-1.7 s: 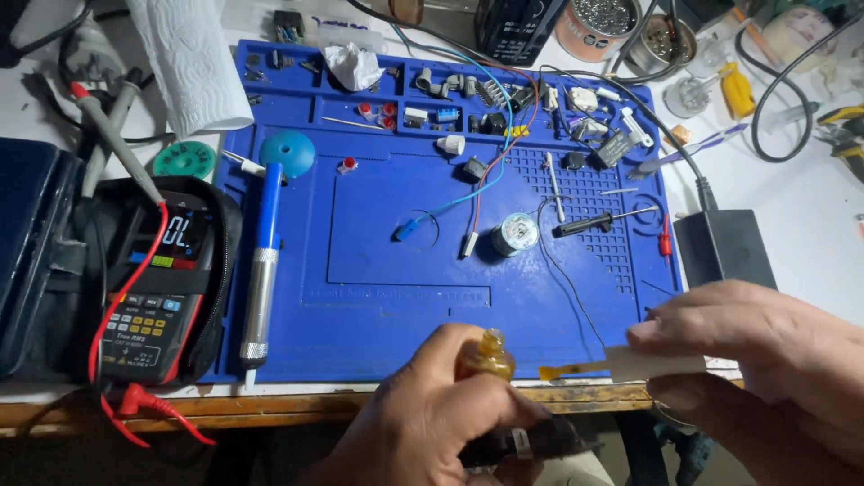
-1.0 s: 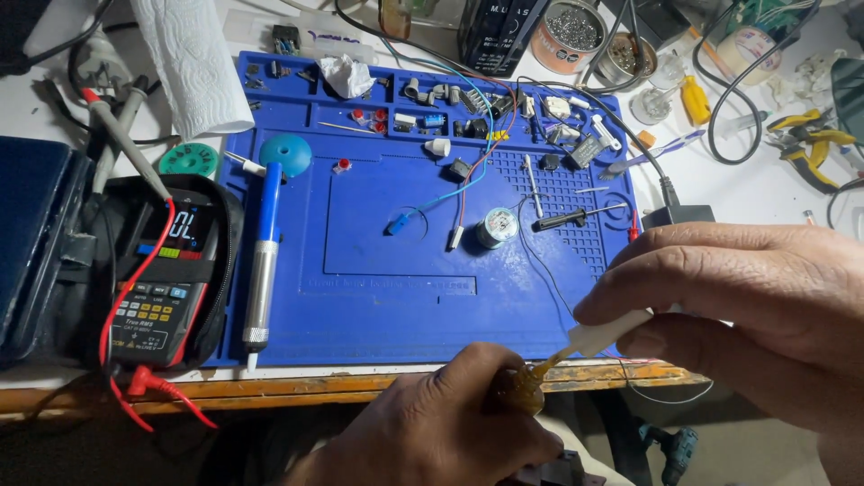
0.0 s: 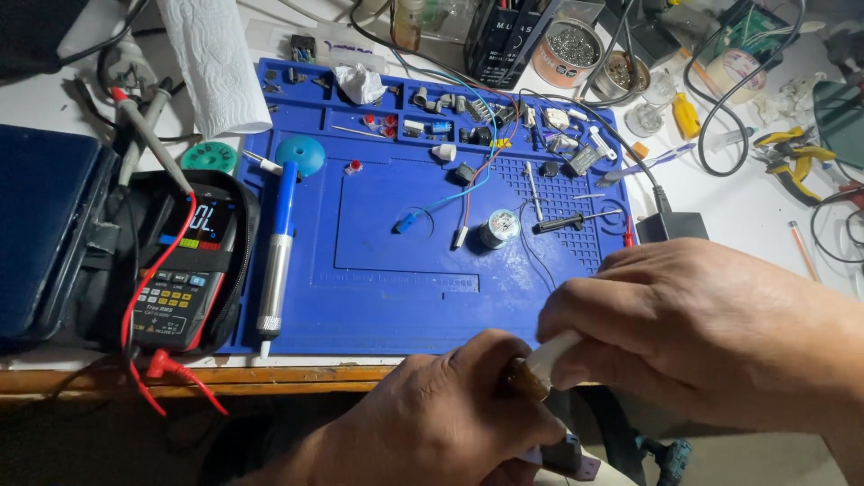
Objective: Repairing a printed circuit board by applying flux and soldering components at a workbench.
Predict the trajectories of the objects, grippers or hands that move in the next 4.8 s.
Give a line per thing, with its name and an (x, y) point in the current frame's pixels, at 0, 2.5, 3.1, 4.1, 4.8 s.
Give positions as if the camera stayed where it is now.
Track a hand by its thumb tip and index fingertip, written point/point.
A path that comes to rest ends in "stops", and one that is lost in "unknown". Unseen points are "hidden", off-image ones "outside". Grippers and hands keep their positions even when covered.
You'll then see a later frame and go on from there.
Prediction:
small amber flux bottle: (524, 381) (430, 45) stops
white flux bottle cap with brush: (551, 356) (435, 18) stops
long green circuit board: (567, 459) (374, 329) (397, 341) (484, 331) (484, 342)
yellow and blue soldering iron: hidden outside (846, 31) (671, 215) (665, 216)
left hand: (541, 474)/(551, 439) (358, 309)/(374, 281) (375, 321)/(393, 306) (452, 323)/(466, 328) (450, 332)/(463, 336)
right hand: (555, 365)/(588, 349) outside outside (745, 205)/(719, 198) (740, 209)/(712, 200)

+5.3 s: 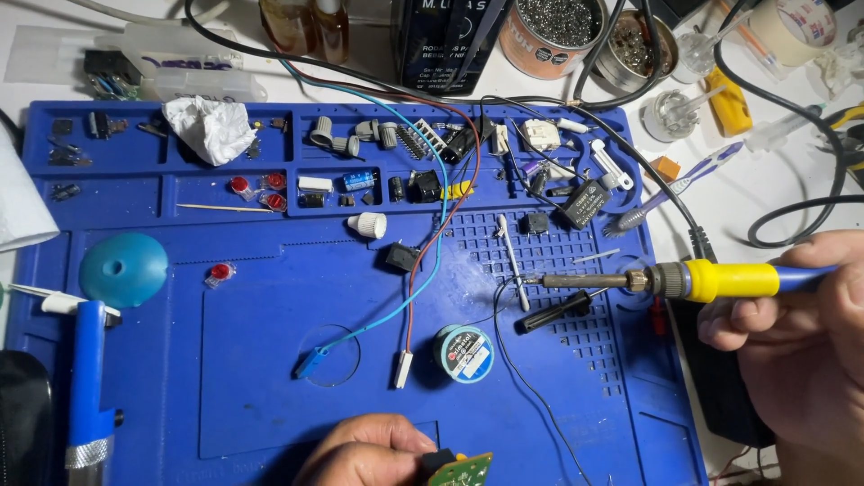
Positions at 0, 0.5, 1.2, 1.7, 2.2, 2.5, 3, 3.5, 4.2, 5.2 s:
long green circuit board: (460, 472) outside outside outside outside outside outside outside outside outside
yellow and blue soldering iron: (715, 281) (748, 391) (699, 454) (686, 450) (684, 455) (692, 474) outside outside outside hidden
left hand: (424, 434)/(429, 419) (460, 485)/(438, 455) outside/(446, 453) outside/(448, 470) outside/(448, 467) outside/(447, 481) outside outside outside/(442, 469) outside
right hand: (851, 276)/(825, 259) (799, 394)/(794, 372) outside/(787, 450) outside/(779, 449) outside/(777, 459) outside outside outside outside unknown

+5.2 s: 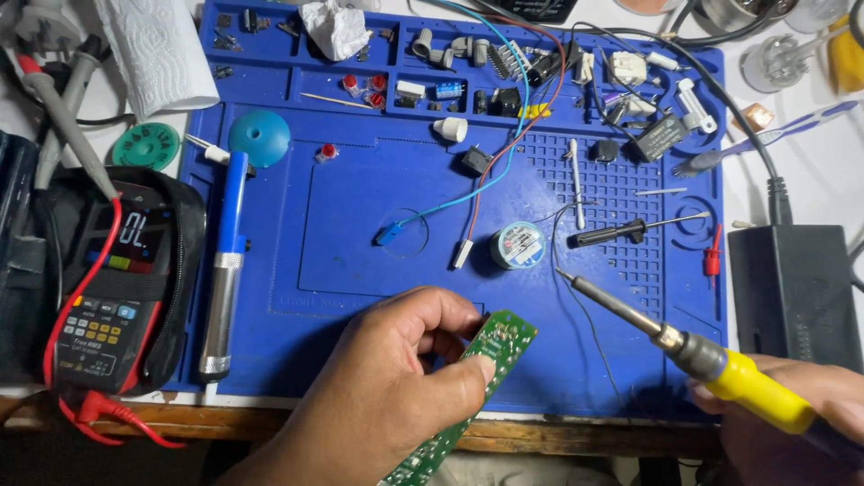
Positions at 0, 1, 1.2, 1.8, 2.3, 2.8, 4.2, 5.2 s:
long green circuit board: (462, 412) (475, 367) (478, 369) (475, 368) (474, 366) (464, 365) (403, 423) (402, 424)
yellow and blue soldering iron: hidden (764, 244) (758, 248) (757, 246) (762, 247) (737, 374) (680, 379) (659, 393)
left hand: (495, 361)/(496, 350) (449, 388)/(466, 367) (446, 395)/(464, 369) (442, 391)/(462, 366) (447, 387)/(465, 368) (458, 369)/(463, 362) stops

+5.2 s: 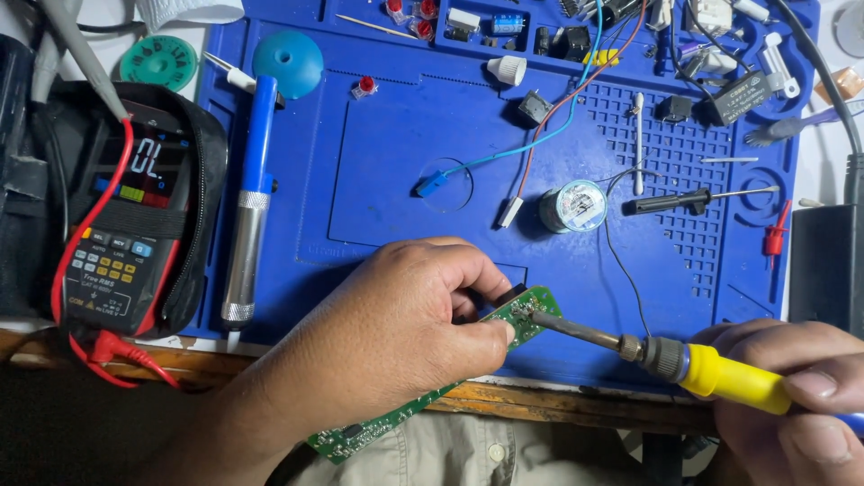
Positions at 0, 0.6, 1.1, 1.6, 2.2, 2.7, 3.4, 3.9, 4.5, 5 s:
long green circuit board: (439, 389) (438, 389) (442, 386) (441, 387) (440, 387) (440, 387) (508, 329) (510, 325) stops
yellow and blue soldering iron: (715, 374) (746, 383) (722, 386) (720, 391) (720, 393) (726, 398) (734, 405) (784, 383) (822, 275) (789, 275)
left hand: (503, 331)/(507, 333) (509, 330)/(507, 331) (511, 325)/(504, 330) (513, 325)/(505, 329) (513, 325)/(504, 329) (512, 324)/(500, 330) (500, 337)/(510, 328) (505, 336)/(508, 328) (502, 336)/(503, 315) (476, 342)/(495, 323)
right hand: (817, 421)/(806, 387) (816, 391)/(792, 394) (834, 433)/(812, 400) (825, 439)/(811, 405) (821, 443)/(804, 413) (771, 407)/(767, 440) (804, 438)/(786, 441) outside/(816, 391) outside (849, 329)/(855, 294)

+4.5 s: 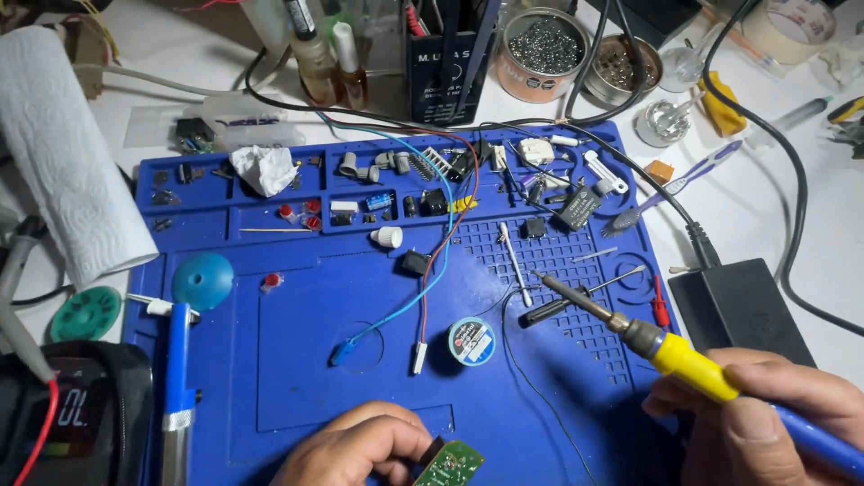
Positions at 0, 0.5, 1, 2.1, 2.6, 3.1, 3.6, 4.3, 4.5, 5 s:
yellow and blue soldering iron: (684, 363) (662, 367) (669, 369) outside outside outside outside outside (709, 441) (679, 374)
left hand: outside/(442, 464) outside/(444, 469) outside/(446, 470) outside/(426, 471) outside/(428, 474) outside/(429, 472) outside/(431, 474) outside/(432, 478) outside/(433, 478) outside/(444, 465)
right hand: (746, 408)/(744, 370) (721, 413)/(716, 375) (728, 416)/(723, 376) outside outside outside outside outside (761, 449)/(726, 470) (739, 422)/(736, 376)

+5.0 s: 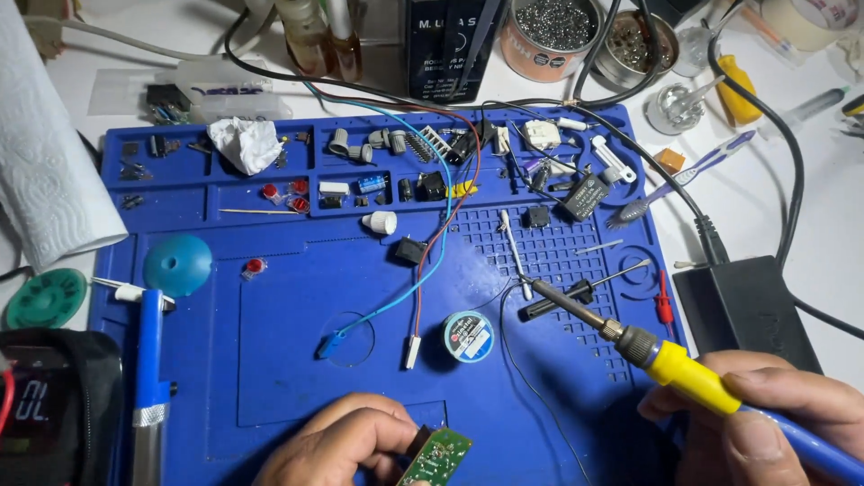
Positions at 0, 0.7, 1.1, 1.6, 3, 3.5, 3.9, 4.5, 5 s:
long green circuit board: (435, 462) (435, 464) (434, 464) (433, 466) (420, 473) stops
yellow and blue soldering iron: (680, 371) (675, 372) (674, 371) (671, 371) outside outside outside outside outside
left hand: outside/(433, 457) outside/(435, 460) (430, 481)/(432, 458) (427, 481)/(430, 456) outside/(415, 470) stops
right hand: (743, 423)/(740, 375) (741, 423)/(736, 377) (741, 421)/(736, 377) (742, 419)/(734, 375) outside outside outside outside outside

